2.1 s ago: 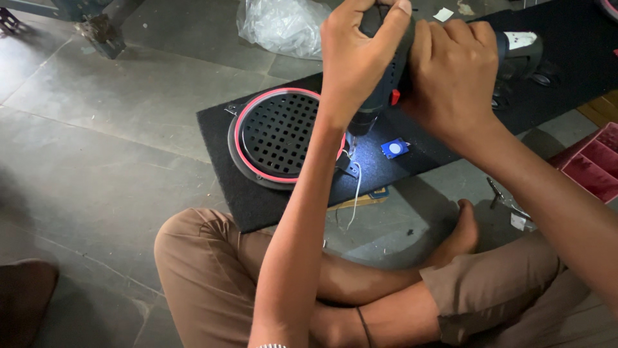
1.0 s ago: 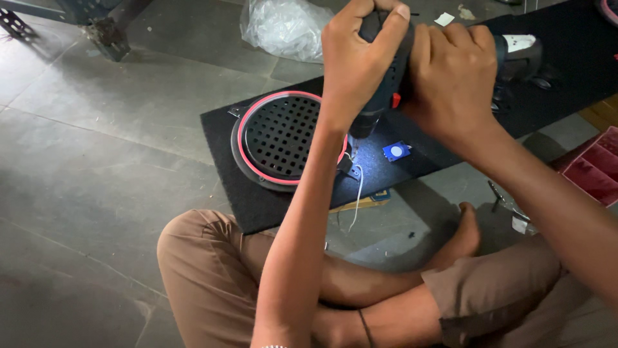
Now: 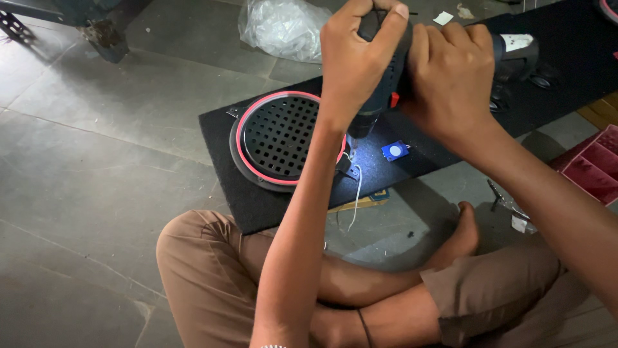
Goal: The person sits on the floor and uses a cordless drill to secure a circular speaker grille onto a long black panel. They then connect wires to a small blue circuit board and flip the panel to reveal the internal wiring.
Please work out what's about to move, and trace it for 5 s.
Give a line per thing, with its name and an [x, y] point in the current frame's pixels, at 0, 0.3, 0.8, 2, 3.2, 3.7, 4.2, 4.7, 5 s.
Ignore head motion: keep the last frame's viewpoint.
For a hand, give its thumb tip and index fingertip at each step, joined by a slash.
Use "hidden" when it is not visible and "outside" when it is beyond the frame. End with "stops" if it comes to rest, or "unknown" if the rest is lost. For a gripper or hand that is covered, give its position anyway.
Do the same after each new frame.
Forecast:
right hand: [415, 83]/[421, 54] [414, 85]/[421, 56] [417, 81]/[421, 52] [423, 81]/[431, 56] [412, 75]/[424, 46] [423, 80]/[432, 54] [418, 88]/[428, 67] [421, 78]/[425, 61] [416, 73]/[423, 55]

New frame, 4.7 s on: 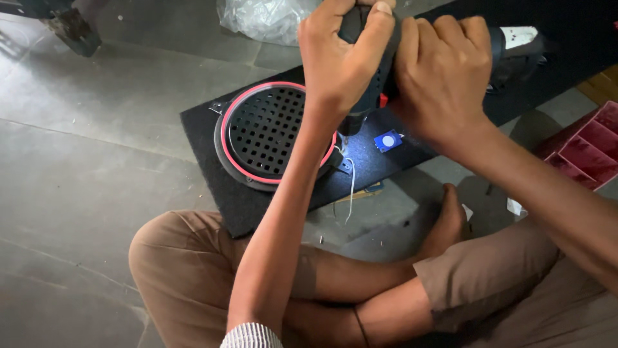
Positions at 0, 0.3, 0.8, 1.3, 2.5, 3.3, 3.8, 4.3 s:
cordless drill: [385, 66] [387, 60] [390, 59] [376, 81] [484, 11] [522, 160] [500, 161] [459, 162]
left hand: [381, 5]/[381, 2] [379, 3]/[374, 7] [379, 9]/[370, 8] [371, 45]/[370, 46] unknown
right hand: [408, 72]/[412, 54] [403, 67]/[409, 47] [386, 63]/[399, 37] [383, 107]/[391, 79] [479, 66]/outside [525, 185]/[546, 183] [473, 164]/[476, 159] [429, 145]/[431, 134]

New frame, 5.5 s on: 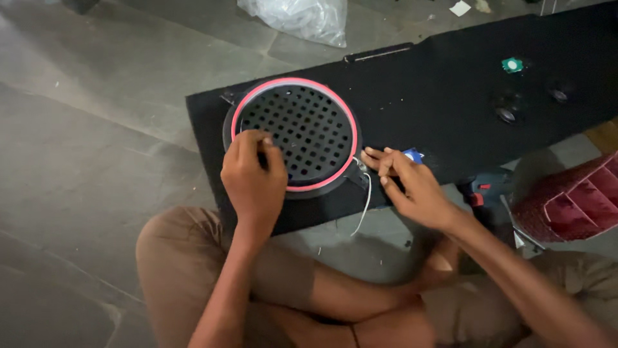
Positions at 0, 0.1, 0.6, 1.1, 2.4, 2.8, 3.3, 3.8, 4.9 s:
left hand: [265, 139]/[265, 138] [266, 139]/[266, 139] [266, 140]/[265, 140] [268, 141]/[266, 139] [274, 144]/[273, 143] [271, 144]/[268, 145] stops
right hand: [386, 174]/[389, 171] [385, 175]/[390, 171] [389, 170]/[387, 167] [378, 184]/[377, 175] [378, 190]/[369, 157] [381, 189]/[371, 160] [373, 189]/[359, 164] [378, 185]/[362, 166] [377, 159]/[375, 133]

